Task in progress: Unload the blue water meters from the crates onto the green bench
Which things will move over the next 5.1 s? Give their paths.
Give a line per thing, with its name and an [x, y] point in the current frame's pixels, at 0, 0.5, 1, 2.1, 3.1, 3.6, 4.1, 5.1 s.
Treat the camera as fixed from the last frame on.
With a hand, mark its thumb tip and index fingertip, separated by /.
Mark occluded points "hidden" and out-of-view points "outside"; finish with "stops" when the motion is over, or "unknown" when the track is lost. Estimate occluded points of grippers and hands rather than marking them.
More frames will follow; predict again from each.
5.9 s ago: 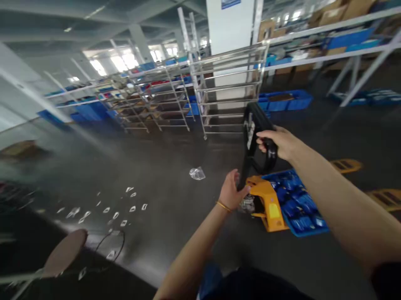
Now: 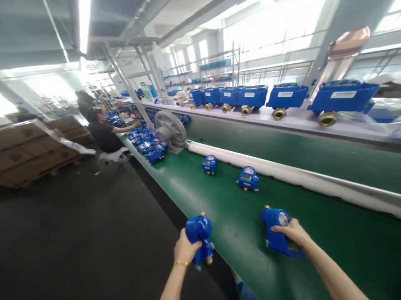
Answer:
blue water meter: [199, 236] [222, 200] [223, 203] [233, 168] [226, 169] stops
blue water meter: hidden [301, 248] [295, 255] [285, 214] hidden hidden hidden hidden
left hand: [199, 243]/[192, 233] [222, 210]/[224, 197] [217, 214]/[218, 197] [241, 175]/[225, 167] outside outside outside outside

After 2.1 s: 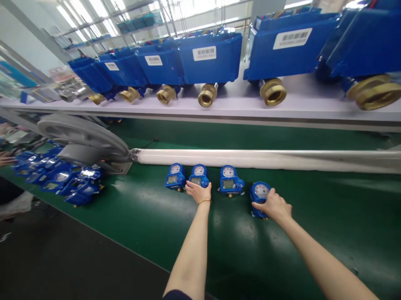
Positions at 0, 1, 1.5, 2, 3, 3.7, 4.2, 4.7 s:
blue water meter: [199, 178] [189, 181] stops
blue water meter: [261, 198] hidden hidden hidden hidden hidden [252, 182] [252, 182]
blue water meter: hidden hidden outside outside outside outside outside [326, 216]
blue water meter: hidden hidden outside outside outside hidden outside [240, 254]
left hand: [209, 183]/[188, 181] outside outside outside outside unknown

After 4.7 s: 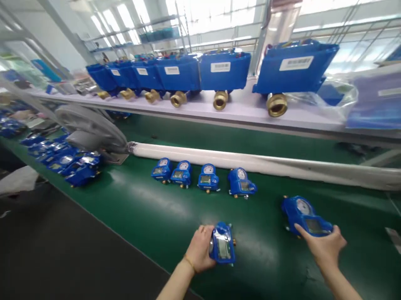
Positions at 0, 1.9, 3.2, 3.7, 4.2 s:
blue water meter: [305, 217] [272, 189] stops
blue water meter: [222, 243] [235, 234] [306, 193] hidden hidden
left hand: [218, 260]/[218, 234] [235, 177]/[232, 179] [227, 185]/[234, 189] outside unknown
right hand: [298, 223]/[336, 226] [240, 258]/[240, 228] [301, 204]/[312, 189] unknown

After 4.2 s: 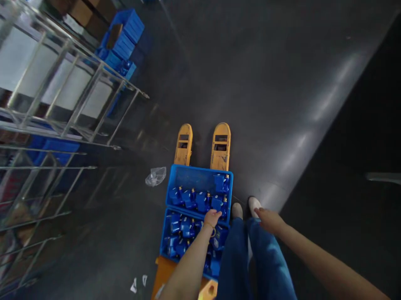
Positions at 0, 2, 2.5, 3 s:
blue water meter: [221, 182] outside hidden hidden
right hand: [264, 220]/[256, 214] outside unknown

